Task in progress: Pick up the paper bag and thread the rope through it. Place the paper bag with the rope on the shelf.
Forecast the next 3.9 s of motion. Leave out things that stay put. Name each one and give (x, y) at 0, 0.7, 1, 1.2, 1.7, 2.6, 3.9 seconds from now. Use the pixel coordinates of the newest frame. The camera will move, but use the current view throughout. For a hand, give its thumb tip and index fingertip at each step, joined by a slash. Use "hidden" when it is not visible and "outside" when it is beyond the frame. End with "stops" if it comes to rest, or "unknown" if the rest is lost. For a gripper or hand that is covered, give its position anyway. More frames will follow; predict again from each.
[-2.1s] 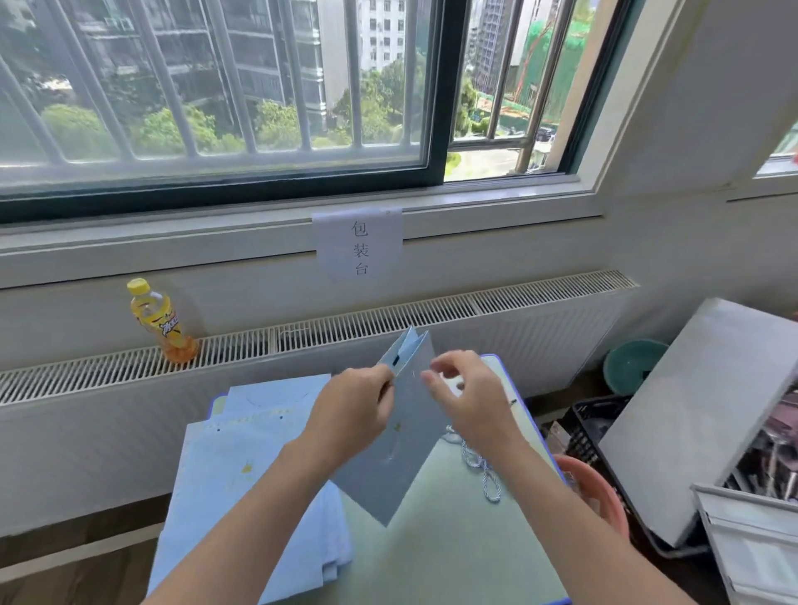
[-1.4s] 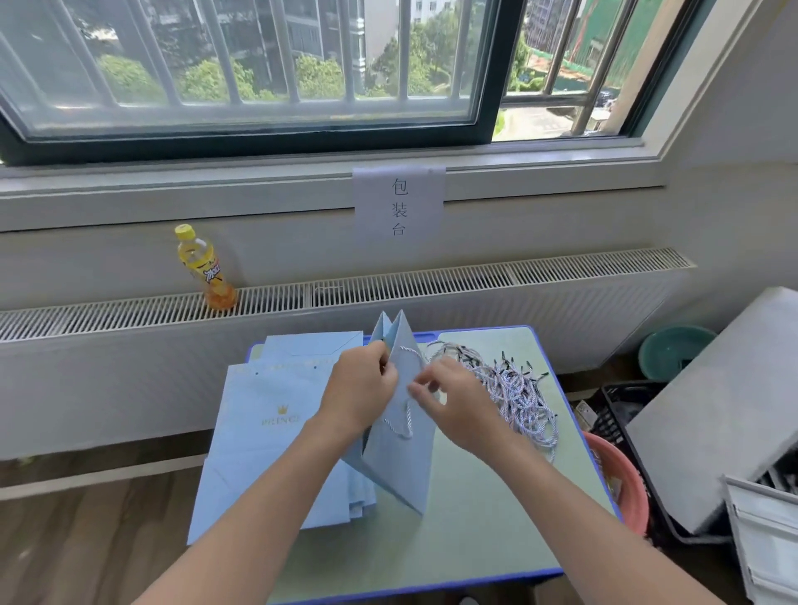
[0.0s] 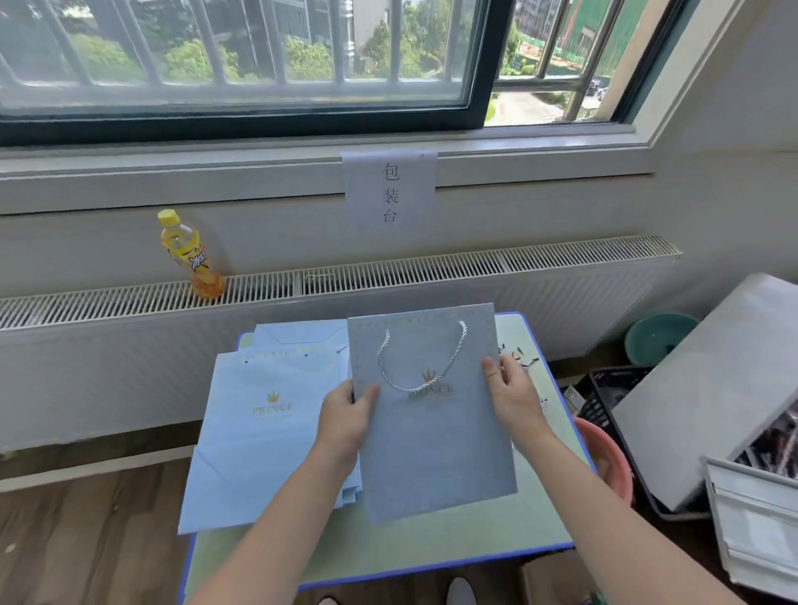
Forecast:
light blue paper bag with rope handles: (431, 412) (426, 447) (435, 455) (436, 459) (446, 455) outside hidden
left hand: (375, 388)/(381, 394) (438, 526)/(419, 490) (441, 531)/(423, 493) (431, 515)/(419, 495) (420, 475)/(409, 475) outside unknown
right hand: (481, 362)/(482, 380) (463, 482)/(451, 453) (458, 460)/(446, 431) (445, 450)/(437, 421) (474, 453)/(477, 429) outside unknown

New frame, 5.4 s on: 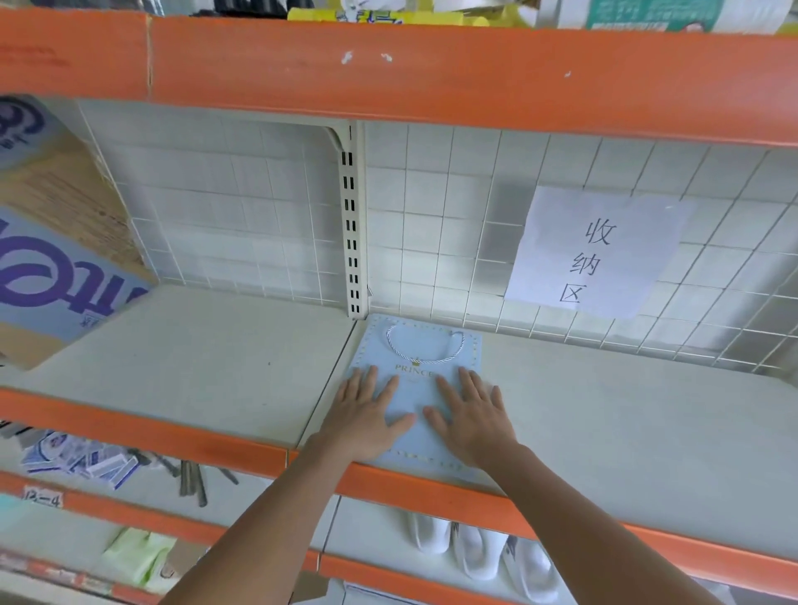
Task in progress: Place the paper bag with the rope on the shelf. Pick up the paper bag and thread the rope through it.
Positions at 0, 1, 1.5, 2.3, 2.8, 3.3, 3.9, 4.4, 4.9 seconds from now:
left hand: (411, 413)/(393, 370) outside unknown
right hand: (426, 405)/(440, 371) outside unknown

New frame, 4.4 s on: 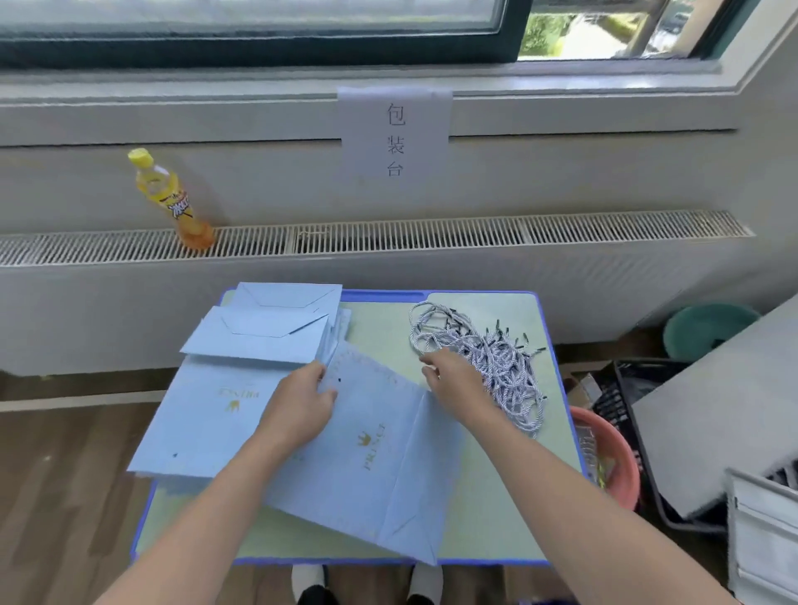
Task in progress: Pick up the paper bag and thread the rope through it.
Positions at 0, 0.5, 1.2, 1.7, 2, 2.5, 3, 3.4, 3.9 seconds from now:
light blue paper gift bag: (368, 452) (372, 460) (391, 462) (377, 452) (376, 441) (369, 444) (374, 440) (387, 432) (396, 437)
white braided rope with black tips: hidden (422, 336) (369, 422) (364, 428) (370, 432) (373, 418) (371, 416) (369, 415) (389, 424)
left hand: (328, 386)/(327, 388) (318, 404)/(323, 412) (362, 423)/(355, 413) (357, 409)/(350, 399) (323, 397)/(343, 389) (323, 398)/(346, 385) (313, 393)/(348, 379) (345, 370)/(354, 374) (357, 370)/(360, 375)
right hand: (427, 367)/(422, 358) (429, 354)/(426, 364) (385, 440)/(372, 440) (384, 390)/(383, 403) (366, 390)/(363, 395) (356, 388)/(348, 392) (337, 380)/(338, 377) (352, 376)/(359, 369) (375, 379)/(380, 389)

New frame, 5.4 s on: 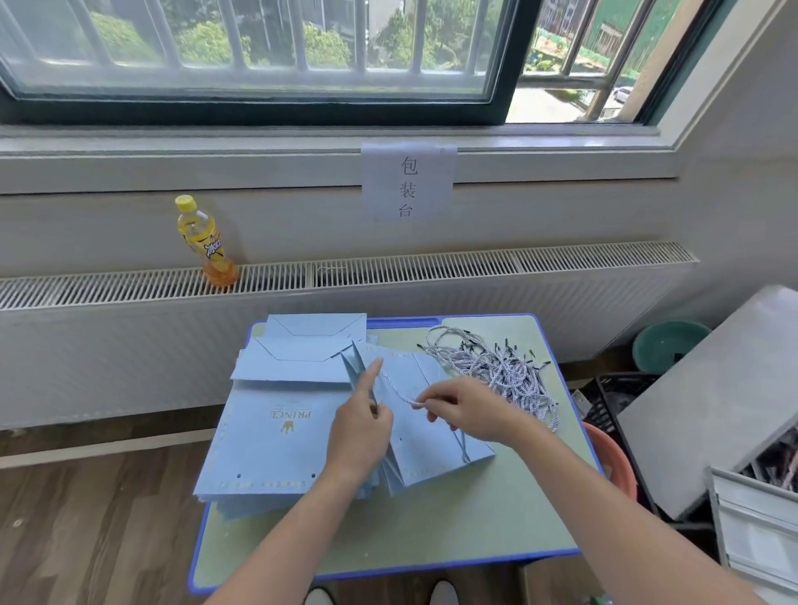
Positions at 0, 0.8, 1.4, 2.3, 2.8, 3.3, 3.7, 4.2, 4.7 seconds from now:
light blue paper gift bag: (418, 417) (417, 400) (413, 388) (417, 390) (408, 385) (415, 383) (416, 382) (447, 360) (463, 410)
white braided rope with black tips: (424, 407) (456, 385) (424, 383) (409, 371) (405, 368) (423, 384) (424, 390) (442, 365) hidden
left hand: (379, 404)/(388, 359) (390, 384)/(391, 378) (385, 372)/(383, 362) (392, 393)/(411, 367) (399, 387)/(395, 368) (415, 393)/(419, 397) (406, 391)/(403, 404) (427, 373)/(435, 369) (455, 330)/(467, 331)
right hand: (425, 400)/(414, 408) (472, 386)/(468, 379) (452, 363)/(440, 355) (419, 399)/(416, 399) (400, 403)/(404, 401) (428, 400)/(428, 396) (436, 396)/(437, 399) (484, 350)/(480, 357) (514, 340)/(503, 345)

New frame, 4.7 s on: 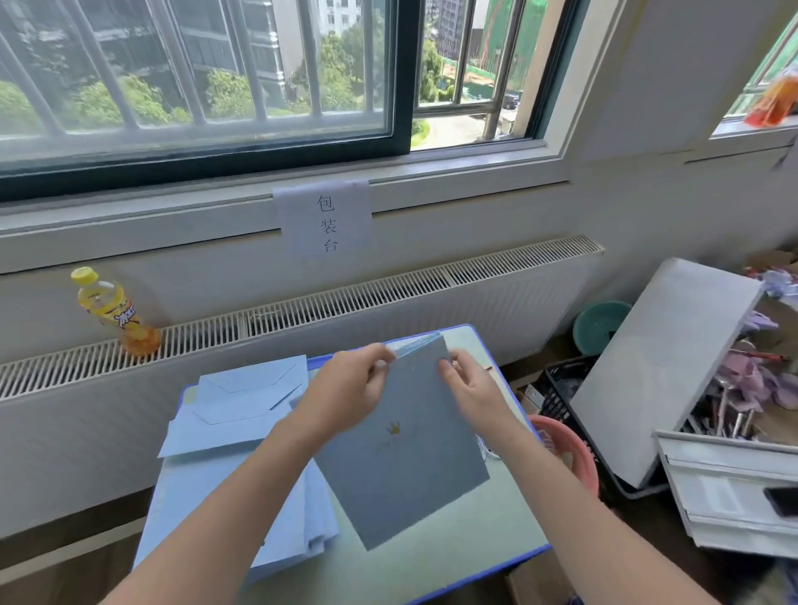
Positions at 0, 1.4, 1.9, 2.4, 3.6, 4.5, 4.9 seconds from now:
light blue paper gift bag: (401, 439) (363, 477) (371, 486) (379, 490) (372, 493) (369, 496) (366, 478)
white braided rope with black tips: hidden (382, 375) (347, 449) (362, 476) (352, 480) (365, 451) (376, 464)
left hand: (381, 362)/(394, 359) (309, 429)/(326, 401) (345, 432)/(351, 436) (354, 461)/(346, 443) (339, 467)/(345, 439) (340, 447)/(361, 442) (333, 418)/(350, 413)
right hand: (439, 359)/(430, 367) (387, 381)/(388, 387) (362, 467)/(350, 469) (361, 469)/(354, 473) (374, 440)/(366, 438) (354, 428)/(347, 431) (352, 412)/(346, 419)

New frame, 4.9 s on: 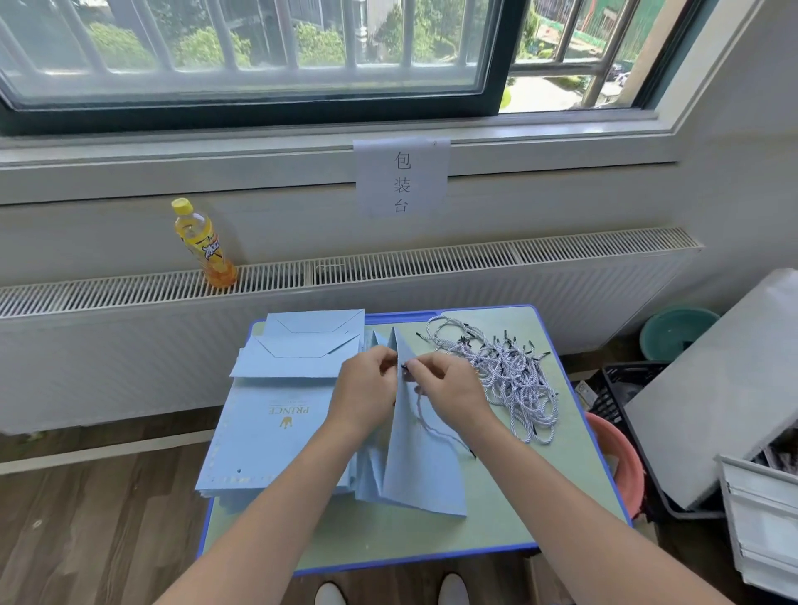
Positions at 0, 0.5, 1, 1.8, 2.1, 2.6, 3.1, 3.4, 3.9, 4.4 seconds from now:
light blue paper gift bag: (415, 430) (418, 422) (427, 425) (427, 418) (425, 410) (427, 396) (424, 394) stops
white braided rope with black tips: (426, 419) (436, 412) (446, 411) (459, 385) (444, 372) (455, 363) (441, 352) (429, 354) (423, 353) (422, 360)
left hand: (390, 368)/(407, 367) (410, 348)/(414, 354) (429, 351)/(431, 354) (453, 382)/(424, 405) (407, 371)/(397, 389) (395, 375)/(387, 393) (389, 384)/(401, 369) (387, 384)/(402, 362) (391, 388)/(398, 397) (388, 396)/(392, 410)
right hand: (409, 366)/(403, 371) (424, 373)/(426, 361) (441, 349)/(449, 359) (459, 350)/(457, 356) (445, 370)/(442, 376) (466, 375)/(468, 380) (437, 368)/(440, 361) (425, 376)/(417, 364) (414, 377)/(425, 375) (414, 405)/(411, 399)

